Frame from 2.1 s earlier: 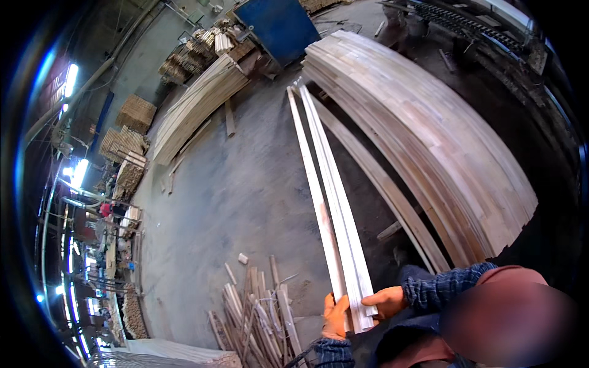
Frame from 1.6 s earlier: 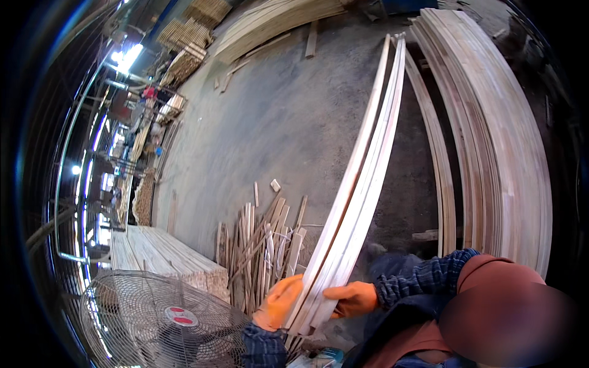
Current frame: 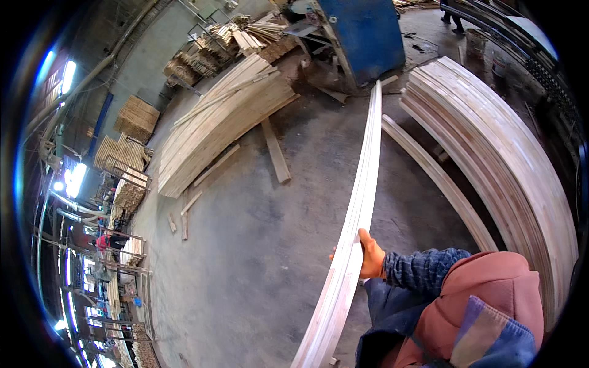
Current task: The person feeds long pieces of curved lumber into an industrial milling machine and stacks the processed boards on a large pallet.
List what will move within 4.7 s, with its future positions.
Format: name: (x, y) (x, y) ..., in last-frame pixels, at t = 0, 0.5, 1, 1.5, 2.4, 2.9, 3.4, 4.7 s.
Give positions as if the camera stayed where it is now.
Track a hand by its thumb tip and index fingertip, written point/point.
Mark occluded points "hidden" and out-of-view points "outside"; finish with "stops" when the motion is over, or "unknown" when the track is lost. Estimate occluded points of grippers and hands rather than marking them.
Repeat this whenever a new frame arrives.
bundle of long pale wood strips: (354, 230) (292, 153) (233, 96) (214, 91) (202, 53) (190, 49) (210, 39) (217, 17)
left hand: outside (221, 344)/(206, 332) (214, 251)/(195, 240) (181, 212)/(170, 209) (155, 99)/(152, 90) unknown
right hand: (364, 229)/(338, 243) (310, 140)/(288, 146) (248, 79)/(238, 84) (214, 85)/(209, 89) (195, 53)/(189, 55) (193, 52)/(190, 52) (225, 30)/(220, 30) (267, 8)/(267, 6)

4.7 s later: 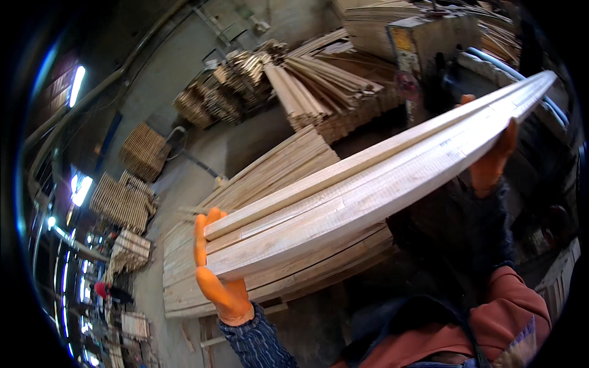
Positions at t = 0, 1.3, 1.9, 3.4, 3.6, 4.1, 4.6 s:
bundle of long pale wood strips: (377, 184) (530, 129) (525, 158) outside outside hidden hidden
bundle of long pale wood strips: hidden (491, 69) (446, 96) (181, 245) (170, 256) (188, 265) (217, 267)
left hand: (189, 275)/(201, 217) (322, 252)/(287, 187) (431, 284)/(397, 210) (141, 266)/(141, 235) (146, 266)/(148, 232) (151, 267)/(154, 232) (165, 270)/(170, 231)
right hand: (515, 127)/(486, 95) (484, 116)/(466, 101) (481, 92)/(449, 71) (239, 233)/(218, 191) (181, 279)/(168, 238) (213, 277)/(190, 221) (300, 253)/(261, 214)

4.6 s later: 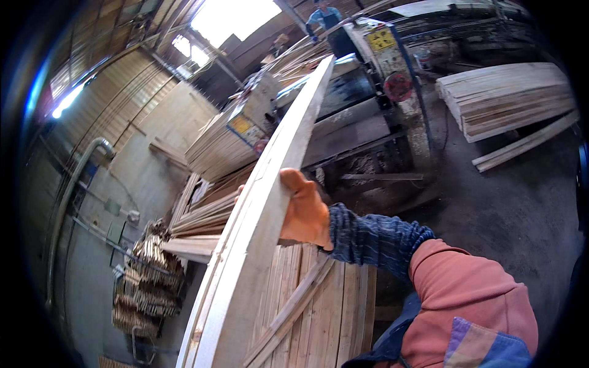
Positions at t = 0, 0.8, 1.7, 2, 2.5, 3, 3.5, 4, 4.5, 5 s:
bundle of long pale wood strips: (258, 216) (281, 191) (254, 233) (249, 233) (263, 175) (265, 142) (266, 121) (287, 92) hidden hidden
left hand: (222, 329)/(200, 302) (228, 312)/(207, 287) (216, 320)/(202, 292) (216, 316)/(203, 289) (238, 252)/(226, 237) (238, 230)/(219, 234) (163, 252)/(160, 254) (232, 170)/(203, 152) (246, 253)/(235, 266) (347, 342)/(354, 350)
right hand: (287, 171)/(254, 175) (299, 206)/(260, 204) (282, 187)/(247, 198) (267, 207)/(231, 219) (292, 151)/(264, 157) (303, 99)/(278, 116) (307, 96)/(283, 106) (296, 89)/(272, 103) (315, 61)/(301, 68) (336, 150)/(334, 156)

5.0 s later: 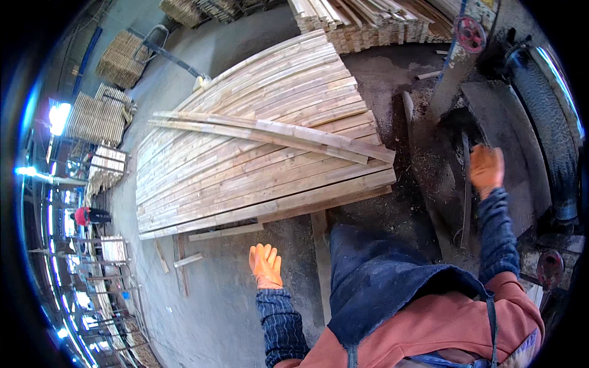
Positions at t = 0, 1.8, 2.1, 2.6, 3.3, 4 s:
bundle of narrow wooden boards: (267, 210) (289, 200) (302, 198) (280, 196) (225, 193) (387, 177)
left hand: (255, 241)/(256, 239) (276, 212)/(290, 206) (270, 216)/(284, 213) (264, 225)/(278, 219) (219, 223)/(234, 215) (279, 170)/(294, 167)
right hand: (502, 153)/(494, 150) (413, 185)/(414, 184) (399, 190)/(403, 188) (357, 189)/(370, 184) (304, 198)/(308, 188) (392, 205)/(363, 176)

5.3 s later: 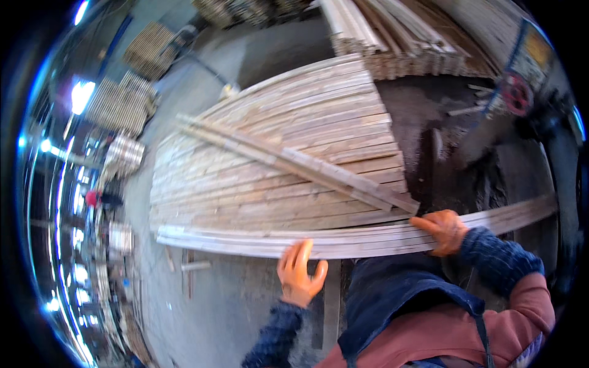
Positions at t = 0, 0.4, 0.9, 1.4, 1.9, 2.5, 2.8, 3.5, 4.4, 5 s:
bundle of narrow wooden boards: (354, 243) (341, 246) (340, 243) (343, 248) (379, 271) (405, 249) hidden hidden hidden hidden
left hand: (323, 262)/(311, 244) (323, 260)/(324, 231) (326, 263)/(322, 222) (296, 264)/(293, 232) (330, 292)/(327, 257) (271, 239)/(263, 228) (233, 221)/(225, 219) (196, 237)/(195, 231) (246, 324)/(251, 323) (270, 241)/(280, 245)
right hand: (432, 252)/(414, 219) (478, 239)/(464, 206) (460, 243)/(442, 210) (423, 250)/(401, 218) (442, 270)/(426, 233) (324, 233)/(325, 215) (255, 223)/(259, 211) (234, 207)/(231, 192) (230, 208)/(230, 193) (294, 222)/(306, 208)

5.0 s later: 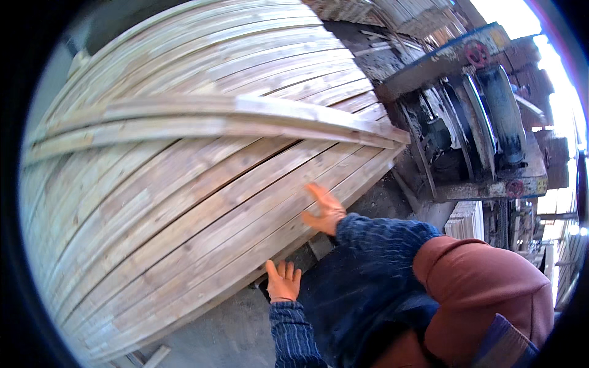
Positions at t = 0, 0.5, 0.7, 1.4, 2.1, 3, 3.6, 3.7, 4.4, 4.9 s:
pair of loose wooden boards: (230, 117) (230, 117) (286, 137) (276, 104) (199, 104) stops
bundle of narrow wooden boards: (258, 244) (258, 244) (258, 244) (258, 244) (280, 242) (297, 278) (285, 286) (279, 289) (366, 205) (373, 165)
left hand: (266, 266)/(275, 260) (252, 241)/(261, 241) (250, 244)/(258, 244) (256, 243)/(259, 247) (256, 245)/(260, 242) (417, 223)/(407, 217) (299, 321)/(273, 289) (291, 325)/(266, 291) (371, 270)/(359, 258) (445, 210)/(442, 174)
right hand: (304, 214)/(310, 185) (381, 151)/(386, 125) (376, 148)/(371, 125) (363, 118)/(354, 92) (385, 144)/(385, 142) (400, 240)/(359, 231) (412, 246)/(373, 228) (416, 246)/(375, 227) (452, 191)/(449, 172) (476, 154)/(483, 133)

